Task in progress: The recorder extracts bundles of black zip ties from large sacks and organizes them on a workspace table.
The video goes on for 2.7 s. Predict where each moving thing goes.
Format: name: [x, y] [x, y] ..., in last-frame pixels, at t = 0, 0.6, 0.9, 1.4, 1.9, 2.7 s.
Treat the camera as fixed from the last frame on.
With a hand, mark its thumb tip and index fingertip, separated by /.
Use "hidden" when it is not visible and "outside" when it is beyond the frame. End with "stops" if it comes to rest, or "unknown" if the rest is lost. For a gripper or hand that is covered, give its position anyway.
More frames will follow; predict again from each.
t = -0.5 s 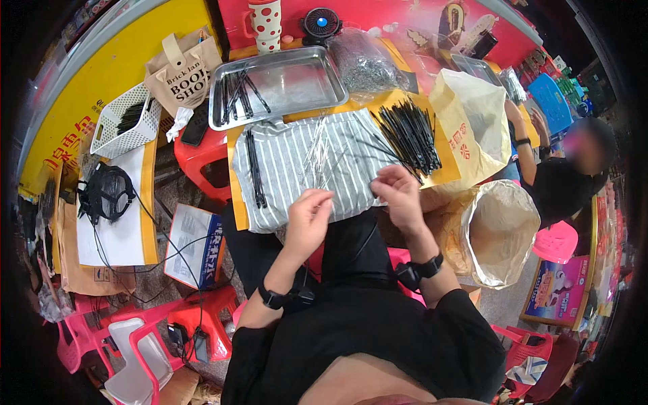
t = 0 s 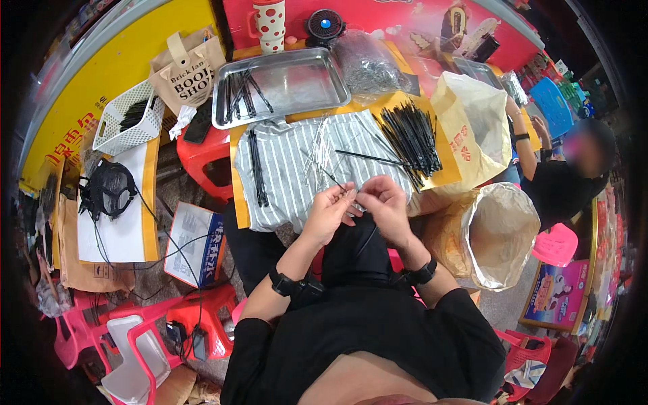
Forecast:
long thin black zip tie: [330, 176] [285, 167] [293, 166] stops
left hand: [352, 193]/[357, 191] [302, 207]/[306, 188] [304, 213]/[309, 195] [303, 216]/[305, 205] stops
right hand: [360, 195]/[365, 188] [391, 162]/[386, 155] [390, 149]/[387, 145] [351, 149]/[349, 144] [365, 147]/[366, 143] [367, 189]/[368, 185]

